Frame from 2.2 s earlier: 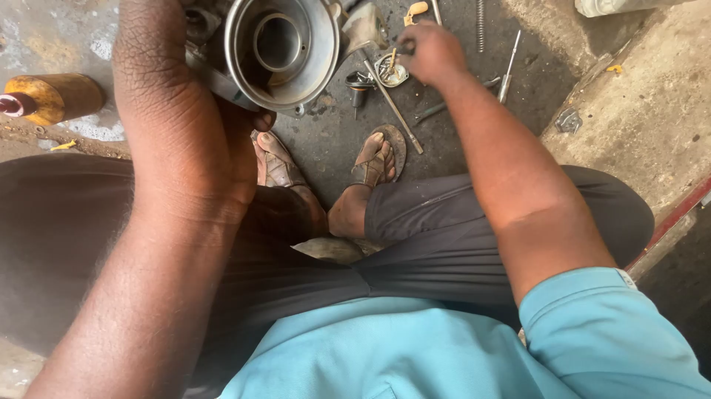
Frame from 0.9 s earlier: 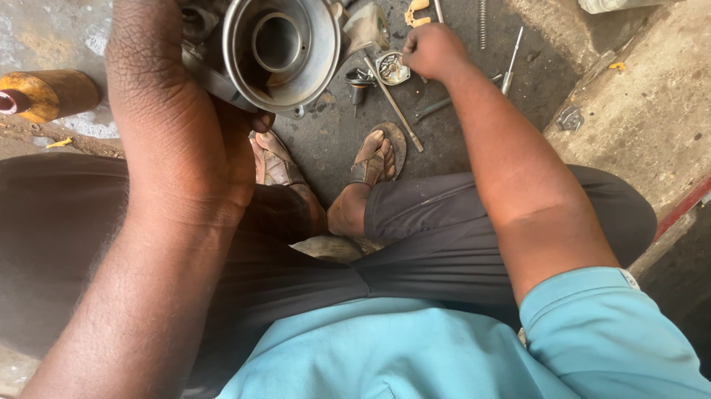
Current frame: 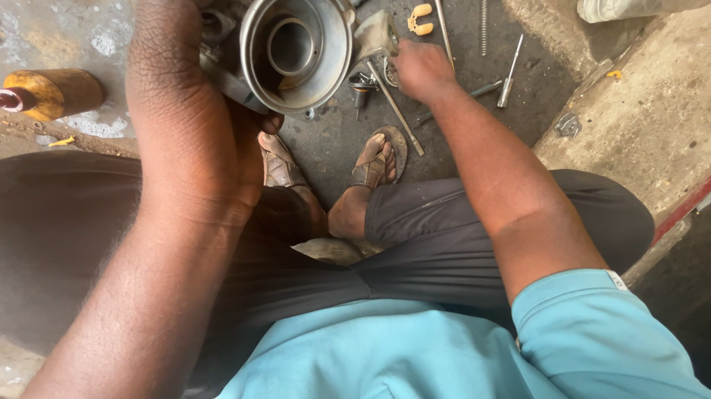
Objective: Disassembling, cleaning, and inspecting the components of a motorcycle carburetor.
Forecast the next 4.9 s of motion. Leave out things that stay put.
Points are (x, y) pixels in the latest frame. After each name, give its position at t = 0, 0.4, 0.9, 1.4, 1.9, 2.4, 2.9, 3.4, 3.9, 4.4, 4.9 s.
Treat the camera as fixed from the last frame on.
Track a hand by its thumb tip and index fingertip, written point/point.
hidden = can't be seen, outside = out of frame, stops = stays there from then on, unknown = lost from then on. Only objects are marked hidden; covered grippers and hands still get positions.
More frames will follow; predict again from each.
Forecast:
silver metal carburetor body: (289, 49) (286, 53) (290, 56) (361, 117) (376, 108) (365, 253) (361, 281) (343, 261) (351, 271) (351, 276) (354, 275)
black throttle slide with diaphragm and needle: (361, 90) (361, 90) (361, 90) (376, 94) (401, 102) (458, 118) (455, 91) (453, 135) (455, 150) (456, 155) (457, 157)
small brass needle jet: hidden hidden hidden hidden hidden hidden hidden hidden (569, 62) (578, 61) (547, 71)
left hand: (174, 4)/outside outside outside/(238, 6) (292, 59)/(343, 52) (324, 38)/(359, 44) (350, 210)/(423, 114) (324, 260)/(424, 126) (296, 259)/(403, 82) (319, 276)/(415, 92) (323, 288)/(413, 91) (323, 285)/(412, 96)
right hand: (391, 67)/(403, 62) (405, 74)/(390, 69) (396, 64)/(405, 49) (368, 96)/(362, 61) (383, 61)/(381, 40) (485, 124)/(455, 106) (469, 64)/(428, 47) (517, 35)/outside (576, 79)/(592, 55) (576, 71)/(614, 39) (542, 90)/(569, 66)

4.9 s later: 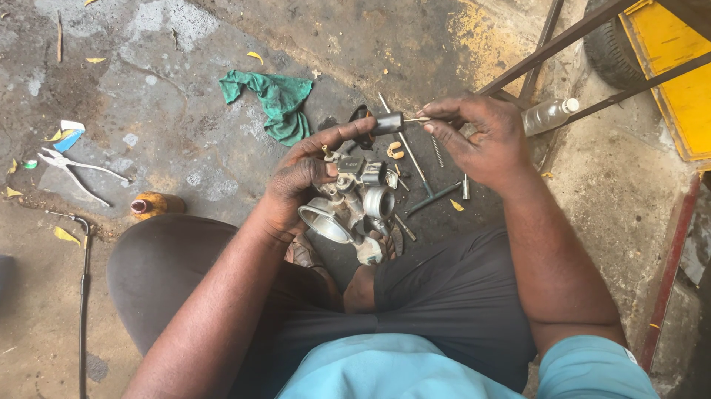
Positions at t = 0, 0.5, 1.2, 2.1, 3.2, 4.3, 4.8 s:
silver metal carburetor body: (350, 204) (353, 207) (349, 207) (350, 203) (341, 182) (348, 171) (374, 164)
black throttle slide with diaphragm and needle: (379, 125) (381, 129) (382, 129) (379, 128) (318, 130) hidden hidden
small brass needle jet: (424, 119) (413, 124) (416, 125) (435, 121) (412, 140) hidden hidden
left hand: (334, 177)/(368, 126) (335, 184)/(372, 130) (333, 187)/(373, 128) (327, 185)/(370, 128) (327, 137)/(342, 139) (330, 142)/(336, 151) (339, 180)/(337, 169)
right hand: (427, 127)/(431, 114) (417, 135)/(419, 120) (417, 137)/(421, 120) (440, 126)/(440, 116) (417, 148)/(417, 139) (342, 218)/(340, 206) (395, 157)/(392, 154)

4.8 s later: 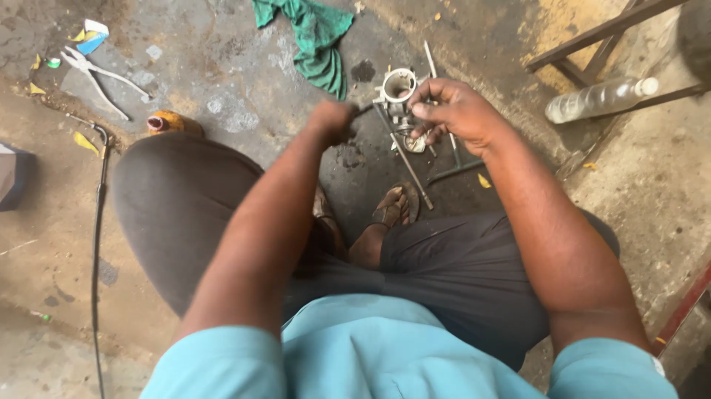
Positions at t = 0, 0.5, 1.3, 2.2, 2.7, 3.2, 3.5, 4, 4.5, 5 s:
silver metal carburetor body: (400, 98) (400, 98) (405, 97) (450, 121) (453, 114) (457, 112) (455, 113) (455, 114) (453, 113) (452, 126)
small brass needle jet: hidden hidden hidden (500, 101) (531, 102) (543, 98) (555, 86) (559, 87) (550, 98) (503, 114)
left hand: (351, 131)/(351, 119) (344, 182)/(345, 179) (409, 66)/(414, 71) (433, 87)/(460, 63) (424, 83)/(454, 60) (422, 82)/(453, 59) (424, 83)/(456, 60) (425, 86)/(457, 61) (425, 87)/(456, 63) (424, 96)/(459, 60)
right hand: (417, 108)/(414, 105) (421, 144)/(414, 139) (441, 123)/(434, 115) (502, 113)/(513, 92) (535, 112)/(550, 101) (545, 107)/(562, 82) (554, 99)/(566, 72) (561, 96)/(574, 76) (548, 108)/(569, 93) (506, 119)/(515, 106)

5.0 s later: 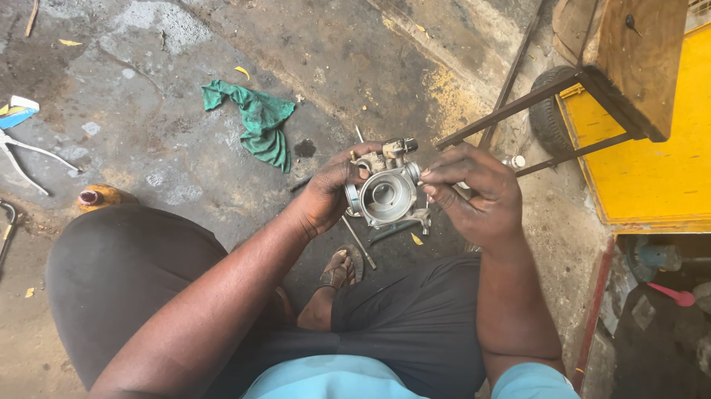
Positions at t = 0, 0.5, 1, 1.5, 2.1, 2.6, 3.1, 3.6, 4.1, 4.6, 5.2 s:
silver metal carburetor body: (387, 190) (387, 190) (372, 151) (359, 138) (356, 137) (364, 151) (358, 151) (354, 146) (346, 145) (347, 147) (372, 156)
left hand: (363, 173)/(386, 149) (367, 176)/(387, 150) (359, 143)/(347, 138) (352, 152)/(339, 133) (344, 169)/(325, 107) (362, 173)/(344, 110) (349, 174)/(332, 113) (348, 168)/(330, 116) (329, 166)/(324, 133) (335, 168)/(321, 124) (375, 180)/(346, 123)
right hand: (424, 186)/(428, 177) (419, 193)/(424, 181) (405, 163)/(410, 156) (363, 171)/(365, 173) (356, 177)/(357, 160) (338, 190)/(360, 163) (339, 193)/(358, 169) (337, 190)/(355, 162) (332, 195)/(350, 157) (347, 190)/(347, 175) (364, 186)/(368, 167)

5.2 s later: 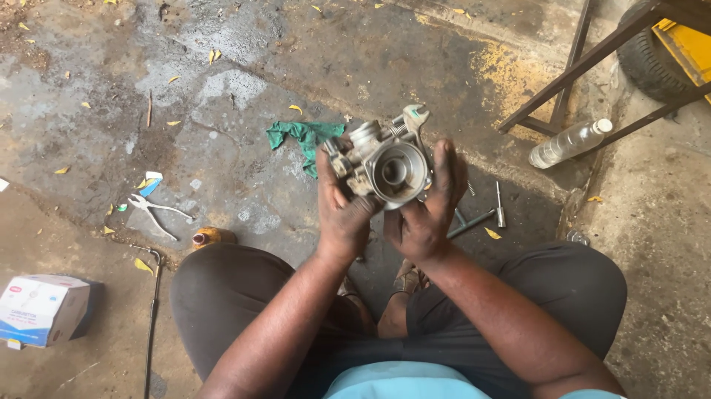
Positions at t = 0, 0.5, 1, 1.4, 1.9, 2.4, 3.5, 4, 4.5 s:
silver metal carburetor body: (384, 161) (379, 170) (362, 202) (359, 210) (357, 210) (356, 204) (353, 219) (355, 220) (350, 217)
left hand: (382, 190)/(353, 134) (360, 207)/(333, 155) (360, 240)/(344, 196) (355, 253)/(341, 204) (352, 250)/(335, 201) (352, 243)/(331, 195) (342, 251)/(329, 202) stops
right hand: (386, 192)/(384, 172) (400, 198)/(387, 183) (388, 218)/(373, 205) (381, 227)/(373, 212) (374, 234)/(373, 218) (374, 227)/(383, 227) (373, 245)/(383, 230) (368, 239)/(403, 212) (360, 240)/(357, 226)

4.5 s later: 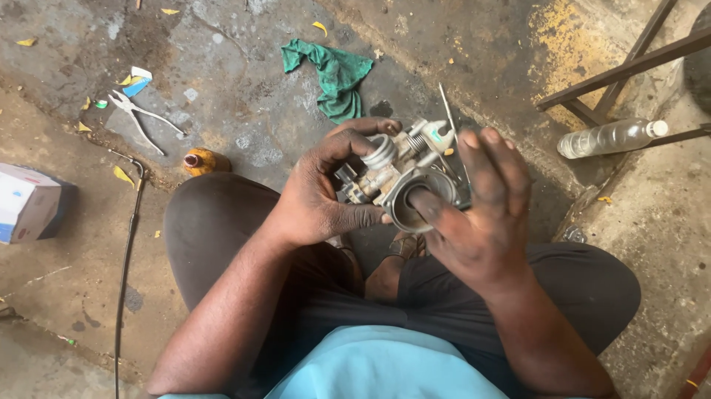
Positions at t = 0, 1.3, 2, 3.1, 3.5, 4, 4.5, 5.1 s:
silver metal carburetor body: (402, 177) (392, 174) (395, 178) (406, 175) (401, 171) (396, 169) (381, 165) (378, 163)
left hand: (391, 222)/(384, 162) (389, 213)/(379, 168) (393, 218)/(382, 172) (394, 215)/(389, 167) (388, 212)/(383, 163) (389, 212)/(379, 163) (381, 203)/(370, 153) (380, 203)/(369, 156)
right hand: (403, 203)/(409, 189) (405, 204)/(404, 192) (386, 209)/(398, 185) (399, 202)/(414, 186) (380, 209)/(406, 181) (392, 190)/(402, 172) (396, 176)/(397, 187) (388, 184)/(393, 190)

